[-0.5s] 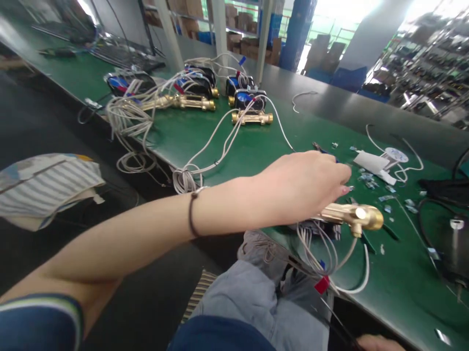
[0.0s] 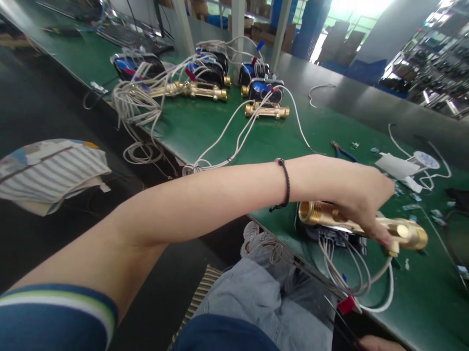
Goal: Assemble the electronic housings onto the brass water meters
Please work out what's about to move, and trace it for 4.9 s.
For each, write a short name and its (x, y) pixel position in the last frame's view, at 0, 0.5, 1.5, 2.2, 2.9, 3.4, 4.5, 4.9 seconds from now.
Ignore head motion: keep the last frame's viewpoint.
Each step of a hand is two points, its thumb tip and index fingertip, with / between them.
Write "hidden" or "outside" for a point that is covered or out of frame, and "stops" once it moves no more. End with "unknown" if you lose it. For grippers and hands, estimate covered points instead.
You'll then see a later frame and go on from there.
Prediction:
brass water meter with black housing and clear lid: (355, 224) (352, 231) (357, 238) (358, 237) (371, 235) (369, 228) (363, 226) (360, 223)
black tweezers: hidden (358, 297) (342, 270) (318, 268) (318, 265) (321, 267) (325, 269) (321, 265)
left hand: (388, 242)/(353, 218) (389, 237)/(350, 221) (392, 241)/(346, 228) (402, 245)/(342, 229) (341, 258)/(377, 226) (337, 237)/(368, 222) (340, 229)/(365, 212) (341, 228)/(361, 208)

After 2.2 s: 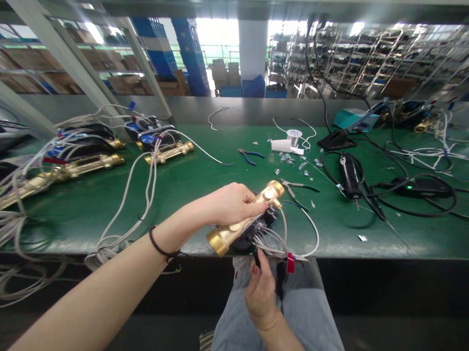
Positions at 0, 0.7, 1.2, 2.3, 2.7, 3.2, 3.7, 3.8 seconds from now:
brass water meter with black housing and clear lid: (245, 220) (259, 211) (261, 206) (261, 206) (260, 205) (259, 206) (246, 215) (246, 215)
left hand: (271, 206)/(244, 219) (254, 240)/(261, 201) (247, 226)/(259, 202) (248, 218)/(254, 196) (248, 218)/(252, 195) (246, 220)/(258, 195) (252, 236)/(258, 231) (250, 240)/(256, 233)
right hand: (256, 272)/(263, 254) (258, 273)/(260, 253) (258, 273)/(261, 250) (262, 276)/(262, 249) (262, 282)/(260, 248) (268, 275)/(264, 246) (272, 277)/(264, 246) (273, 278)/(264, 246)

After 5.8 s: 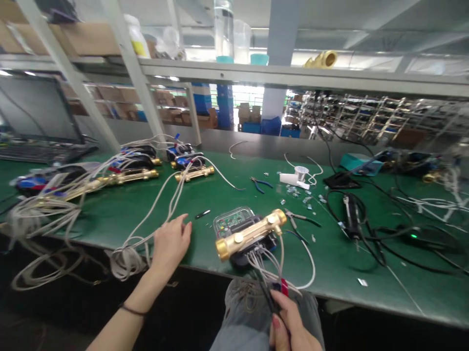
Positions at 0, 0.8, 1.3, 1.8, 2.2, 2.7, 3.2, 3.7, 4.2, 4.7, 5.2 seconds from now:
brass water meter with black housing and clear lid: (251, 237) (251, 237) (251, 237) (251, 237) (251, 237) (251, 237) (253, 236) (282, 222) (279, 235) stops
black tweezers: hidden (391, 228) (389, 223) (387, 219) stops
short white cable: (314, 273) (314, 273) (314, 273) (314, 273) (314, 273) (314, 273) (314, 273) (314, 273) (314, 273) (280, 222) (291, 217)

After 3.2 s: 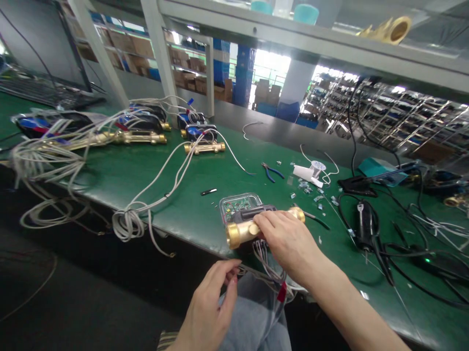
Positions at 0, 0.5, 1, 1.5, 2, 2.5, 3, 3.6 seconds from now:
brass water meter with black housing and clear lid: (262, 228) (295, 219) (292, 233) (288, 233) (291, 232) (296, 233) (297, 233) (297, 237)
short white cable: (317, 274) (317, 274) (317, 274) (293, 216) (309, 213) (319, 214) (328, 212) (318, 219)
left hand: (236, 279)/(242, 264) (256, 240)/(265, 244) (270, 233)/(274, 242) (268, 228)/(267, 209) (307, 264)/(289, 207) (311, 262)/(297, 206) stops
right hand: (260, 231)/(255, 227) (317, 222)/(311, 218) (298, 241)/(294, 245) (298, 232)/(301, 237) (309, 225)/(303, 236) (323, 225)/(317, 239) (329, 224)/(325, 239) (318, 230)/(313, 245)

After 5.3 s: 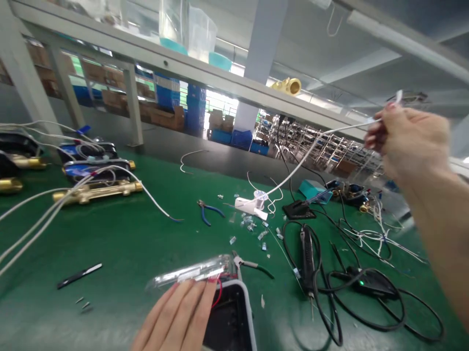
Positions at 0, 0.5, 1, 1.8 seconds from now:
brass water meter with black housing and clear lid: hidden hidden (221, 314) outside
short white cable: (322, 137) (260, 158) (258, 192) (258, 192)
right hand: (384, 107)/(373, 121) (282, 154)/(280, 156) (274, 204)/(274, 207) (250, 335)/outside

